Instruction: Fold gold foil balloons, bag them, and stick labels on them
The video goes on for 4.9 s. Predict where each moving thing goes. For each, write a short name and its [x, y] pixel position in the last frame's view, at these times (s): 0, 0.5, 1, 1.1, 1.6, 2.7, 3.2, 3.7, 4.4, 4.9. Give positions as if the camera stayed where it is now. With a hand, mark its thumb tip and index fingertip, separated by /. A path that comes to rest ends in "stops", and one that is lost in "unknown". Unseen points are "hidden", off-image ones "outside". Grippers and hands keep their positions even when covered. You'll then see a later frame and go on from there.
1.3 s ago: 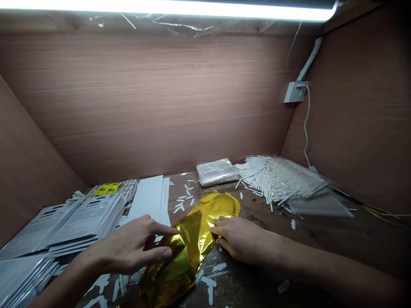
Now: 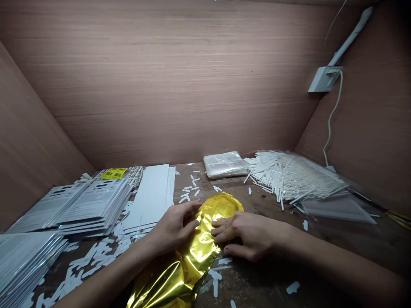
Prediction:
gold foil balloon: [196, 246] [191, 251] [211, 257] [213, 253] [205, 237] [229, 215] [224, 210] [226, 223] [219, 220] [219, 217]
left hand: [198, 223]/[205, 204] [205, 217]/[198, 218] [216, 236]/[215, 242] [214, 239]/[214, 229] [196, 221]/[195, 208] [220, 253]/[213, 202] [211, 249]/[214, 212] [189, 237]/[206, 213] [192, 232]/[204, 213] [200, 230]/[205, 213]

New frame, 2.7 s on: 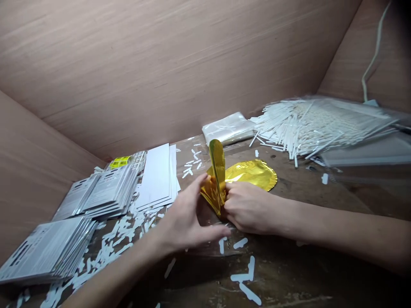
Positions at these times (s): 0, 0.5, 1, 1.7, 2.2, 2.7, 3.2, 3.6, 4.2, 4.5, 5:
gold foil balloon: [228, 182] [223, 178] [227, 191] [220, 189] [219, 186] [222, 184] [220, 184] [218, 186] [220, 192] stops
left hand: [218, 220]/[209, 172] [215, 215]/[213, 182] [193, 208]/[207, 184] [195, 203]/[205, 184] [202, 200]/[206, 184] [206, 203]/[211, 190] [204, 206]/[207, 188] [197, 205]/[201, 185] [186, 204]/[196, 186] [185, 205]/[194, 184] [200, 192]/[196, 183]
right hand: [227, 213]/[234, 218] [233, 231]/[231, 223] [255, 172]/[257, 180] [227, 190]/[224, 191] [221, 196]/[210, 188] [221, 196]/[208, 188] [229, 193]/[224, 190] [232, 190]/[231, 191] [228, 208]/[226, 209] [229, 212]/[228, 215] [233, 220]/[230, 224]

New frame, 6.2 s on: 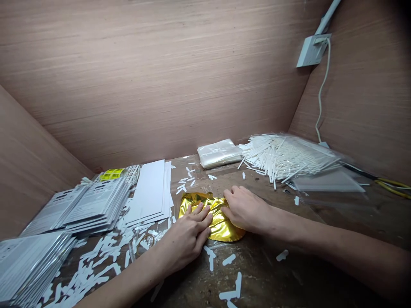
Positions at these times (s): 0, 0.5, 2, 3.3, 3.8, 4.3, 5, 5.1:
gold foil balloon: [214, 217] [214, 218] [200, 216] [201, 211] [207, 215] [203, 216] [197, 212] [196, 212]
left hand: [211, 228]/[222, 219] [210, 231]/[222, 220] [185, 225]/[195, 223] [195, 215]/[194, 197] [206, 241]/[214, 198] [195, 244]/[202, 192] [190, 211]/[187, 213] [190, 210]/[189, 211]
right hand: [224, 206]/[227, 205] [225, 210]/[231, 212] [210, 238]/[204, 213] unknown

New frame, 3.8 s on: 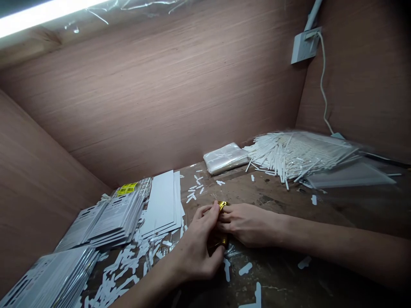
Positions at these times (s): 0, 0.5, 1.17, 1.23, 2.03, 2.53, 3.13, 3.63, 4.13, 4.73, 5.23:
gold foil balloon: [218, 222] [215, 223] [209, 220] [208, 220] [215, 220] [213, 224] [214, 227] [217, 226] [213, 228] [222, 222] [222, 225]
white printed folding card: [161, 201] [161, 201] [161, 201] [161, 201] [161, 201] [161, 201] [161, 201] [161, 201] [161, 201] [163, 199] [128, 165]
left hand: [220, 249]/[223, 204] [209, 253]/[211, 199] [201, 219]/[199, 222] [202, 218]/[201, 219] [205, 232]/[212, 202] [213, 221]/[218, 204] [215, 236]/[221, 212] [216, 236]/[223, 219] [211, 231]/[217, 213] [165, 230]/[161, 233] [95, 177]/[92, 170]

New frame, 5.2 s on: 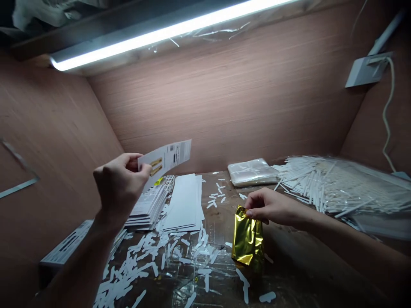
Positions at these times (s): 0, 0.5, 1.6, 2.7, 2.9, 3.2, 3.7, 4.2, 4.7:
gold foil balloon: [248, 238] [277, 235] [246, 263] [243, 285] [244, 285] [243, 285] [246, 278] [247, 277] [247, 275]
white printed folding card: [164, 159] [213, 222] [236, 237] [244, 250] [245, 247] [244, 246] [243, 241] [243, 240] [240, 237]
left hand: [148, 165]/[146, 159] [231, 247]/[232, 256] [275, 300]/outside [233, 285]/[247, 269] [239, 291]/[250, 262] [235, 294]/[244, 260] [250, 299]/[243, 258] [249, 304]/[244, 260] [249, 300]/[244, 258]
right hand: [245, 217]/[249, 215] [264, 211]/[268, 210] [241, 245]/[244, 245] [250, 254]/[247, 247] [253, 244]/[251, 241] [257, 215]/[259, 217] [250, 212]/[247, 212] [266, 211]/[264, 206] unknown

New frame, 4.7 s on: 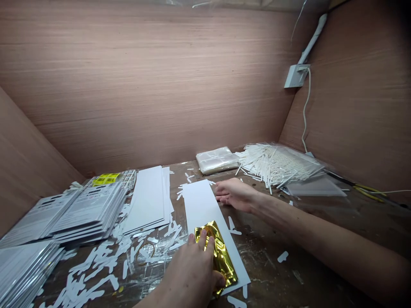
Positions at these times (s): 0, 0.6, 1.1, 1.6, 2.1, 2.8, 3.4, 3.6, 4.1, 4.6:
gold foil balloon: [216, 255] [216, 257] [216, 258] [218, 275] [220, 298] hidden hidden hidden hidden hidden
white printed folding card: [209, 222] [208, 220] [213, 229] [220, 240] [217, 256] [216, 255] [215, 255] [214, 255] [214, 246] [197, 191]

